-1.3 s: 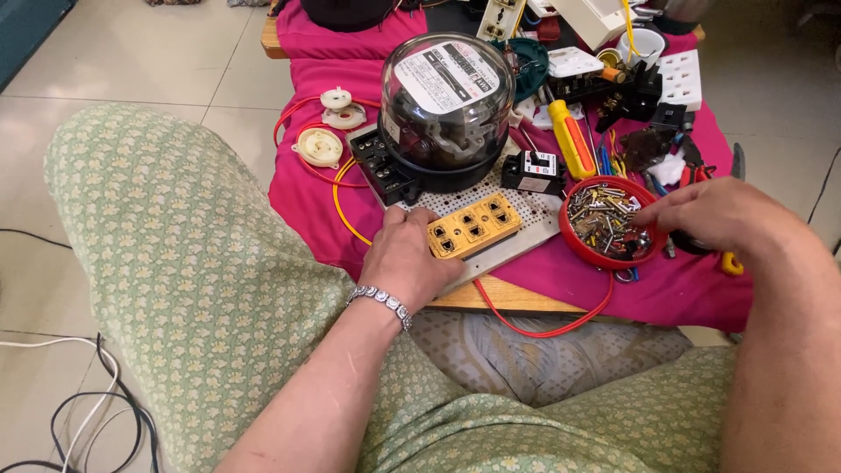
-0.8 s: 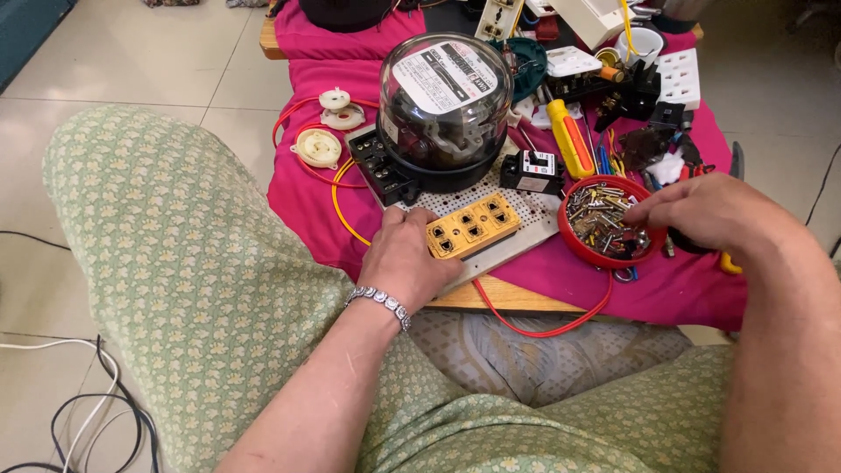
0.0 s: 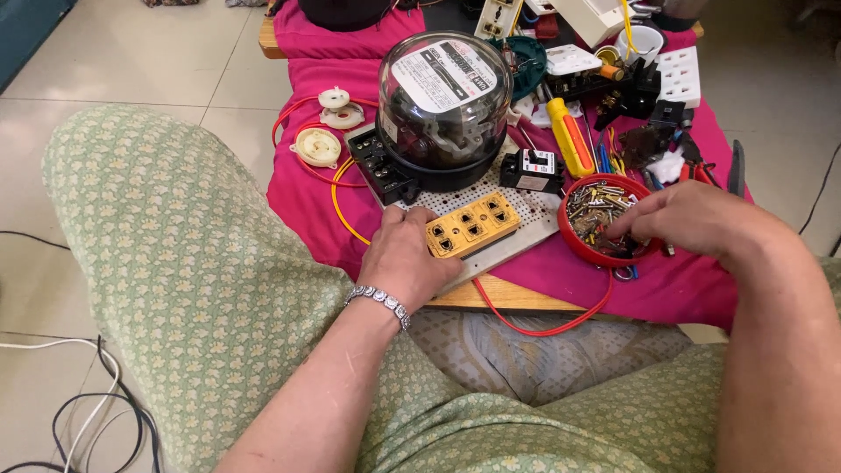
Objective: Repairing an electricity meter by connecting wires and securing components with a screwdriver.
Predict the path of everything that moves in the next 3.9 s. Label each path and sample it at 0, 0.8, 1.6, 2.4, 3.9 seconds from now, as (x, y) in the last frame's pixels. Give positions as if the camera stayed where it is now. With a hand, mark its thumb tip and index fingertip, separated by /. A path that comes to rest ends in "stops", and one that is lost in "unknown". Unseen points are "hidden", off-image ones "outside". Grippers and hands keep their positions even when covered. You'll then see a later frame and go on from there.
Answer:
right hand: (645, 237)/(612, 235) (622, 244)/(598, 248) (626, 224)/(600, 226) (584, 234)/(575, 229) (624, 237)/(601, 235)

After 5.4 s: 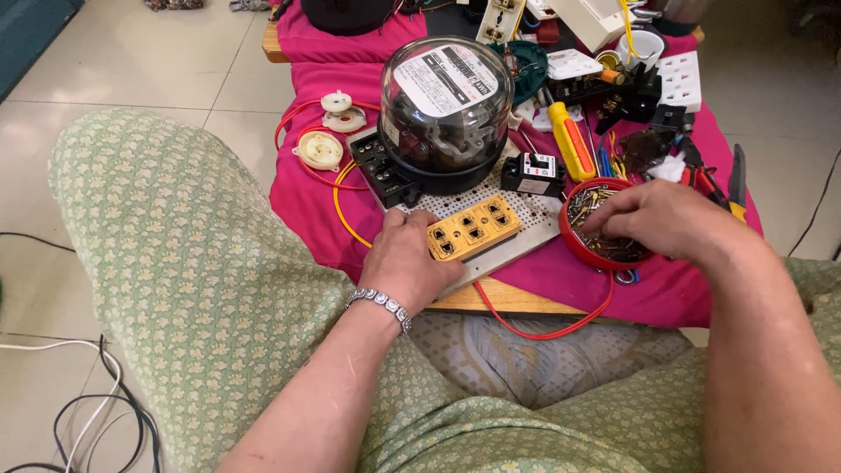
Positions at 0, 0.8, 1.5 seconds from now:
right hand: (610, 230)/(589, 229) (608, 226)/(582, 215) (613, 219)/(590, 206)

